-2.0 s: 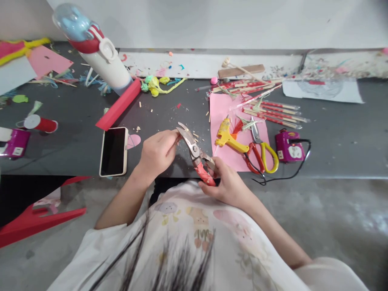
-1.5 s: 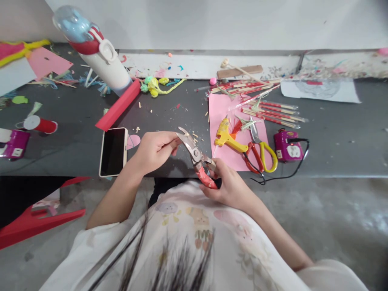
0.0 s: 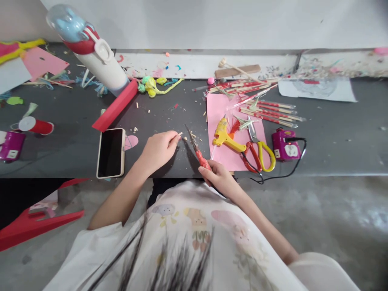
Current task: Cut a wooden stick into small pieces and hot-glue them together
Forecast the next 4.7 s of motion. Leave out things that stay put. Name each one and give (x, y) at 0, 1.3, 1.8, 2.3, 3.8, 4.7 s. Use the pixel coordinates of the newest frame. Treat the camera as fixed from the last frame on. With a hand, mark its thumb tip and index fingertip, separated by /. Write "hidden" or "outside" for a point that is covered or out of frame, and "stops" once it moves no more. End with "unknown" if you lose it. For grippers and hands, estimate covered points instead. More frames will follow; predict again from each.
thin wooden stick: (179, 135) (181, 153) (179, 153) (184, 137) hidden hidden
left hand: (181, 137)/(177, 146) (196, 160)/(189, 163) (190, 149)/(190, 160) (182, 137)/(183, 147) (184, 140)/(185, 147) (181, 141)/(183, 148)
right hand: (198, 167)/(205, 173) (209, 159)/(210, 162) (201, 165)/(207, 161) (201, 177)/(206, 167) (200, 174)/(201, 166) (195, 195)/(202, 165)

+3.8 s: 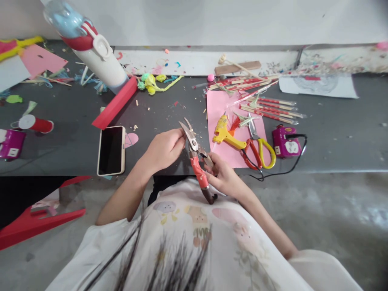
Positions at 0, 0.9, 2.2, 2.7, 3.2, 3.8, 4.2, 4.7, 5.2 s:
red-handled pruning shears: (198, 155) (196, 156) (195, 157) (197, 144) (198, 142) (195, 154) stops
thin wooden stick: hidden hidden hidden (175, 124) (175, 124) (178, 133) stops
left hand: (184, 137)/(185, 144) (181, 138)/(183, 145) (180, 138)/(177, 146) (200, 154)/(197, 147) (184, 141)/(184, 140) (171, 136)/(177, 139) (171, 137)/(178, 139) (172, 136)/(178, 138) (172, 136)/(174, 143)
right hand: (201, 171)/(201, 163) (195, 191)/(202, 162) (196, 187)/(202, 173) (193, 167)/(196, 158) (194, 169)/(200, 155) (197, 185)/(203, 158) (199, 186)/(203, 164) (197, 185)/(206, 171) (198, 185)/(202, 165)

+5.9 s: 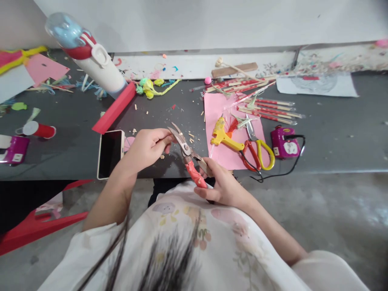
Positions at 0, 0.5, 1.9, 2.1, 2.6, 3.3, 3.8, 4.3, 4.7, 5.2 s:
thin wooden stick: (170, 137) hidden (174, 138) (173, 136) (169, 133) (162, 133) (163, 135) (169, 135) (172, 132) (168, 135)
left hand: (173, 137)/(168, 151) (174, 136)/(171, 149) (178, 139)/(170, 152) (178, 138)/(168, 150) (176, 135)/(166, 147) (170, 137)/(168, 145) (171, 139)/(166, 149) (174, 136)/(174, 144) (167, 136)/(173, 137) (171, 136)/(168, 146)
right hand: (195, 191)/(198, 169) (194, 188)/(201, 173) (194, 186)/(198, 171) (192, 180)/(196, 168) (189, 177)/(194, 164) (193, 187)/(196, 159) (194, 189)/(196, 164) (193, 185)/(201, 170) (194, 185)/(199, 164) (194, 188)/(196, 162)

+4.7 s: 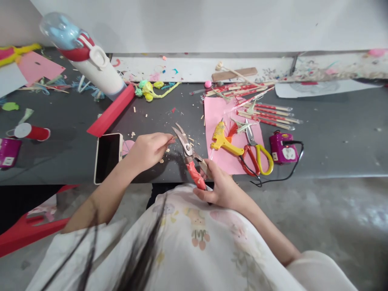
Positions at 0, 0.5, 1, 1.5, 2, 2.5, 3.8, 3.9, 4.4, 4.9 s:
red-handled pruning shears: (193, 159) (192, 162) (191, 161) (190, 160) (189, 160) (194, 156) (195, 161) (195, 161) (202, 144) (195, 145)
thin wooden stick: (173, 138) (169, 141) (171, 141) (172, 142) (170, 142) (169, 133) (191, 137) (191, 137) (191, 157) (184, 155)
left hand: (168, 142)/(173, 142) (172, 142)/(169, 151) (173, 141)/(171, 149) (176, 143)/(171, 152) (173, 142)/(169, 152) (170, 134)/(170, 141) (183, 139)/(180, 142) (183, 138)/(180, 141) (199, 156)/(194, 163) (193, 158)/(186, 166)
right hand: (194, 191)/(200, 170) (195, 195)/(197, 167) (193, 192)/(199, 173) (192, 187)/(196, 175) (192, 188)/(195, 176) (195, 178)/(197, 168) (198, 181)/(205, 166) (198, 181)/(205, 166) (198, 167)/(210, 152) (188, 173)/(206, 148)

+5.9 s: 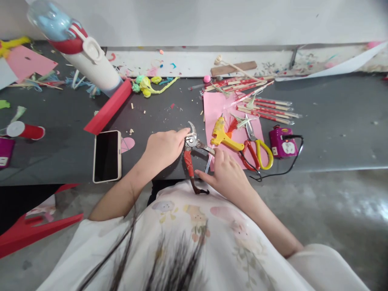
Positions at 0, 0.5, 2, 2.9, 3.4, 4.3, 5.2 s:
red-handled pruning shears: (195, 150) (197, 147) (198, 147) (202, 145) (202, 146) (195, 155) (195, 154)
thin wooden stick: (189, 134) (174, 134) (187, 149) (189, 146) (191, 142) (179, 133) hidden
left hand: (180, 139)/(188, 131) (175, 139)/(175, 141) (200, 152)/(193, 162) (201, 148)/(195, 157) (196, 148)/(191, 154) (178, 136)/(176, 146) (180, 134)/(176, 146)
right hand: (198, 169)/(210, 151) (198, 165)/(212, 146) (194, 175)/(206, 157) (211, 156)/(207, 150) (211, 155)/(205, 155) (204, 173)/(203, 160) (206, 168)/(202, 159)

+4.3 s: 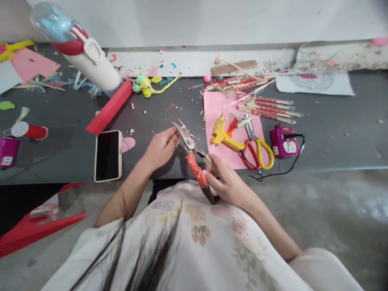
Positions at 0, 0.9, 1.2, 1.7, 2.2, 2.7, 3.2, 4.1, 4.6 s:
right hand: (203, 172)/(203, 159) (206, 167)/(202, 158) (205, 167)/(202, 158) (195, 183)/(201, 162) (197, 183)/(201, 167) (196, 187)/(201, 163) (203, 177)/(200, 162) (199, 186)/(198, 161) (199, 185)/(197, 162)

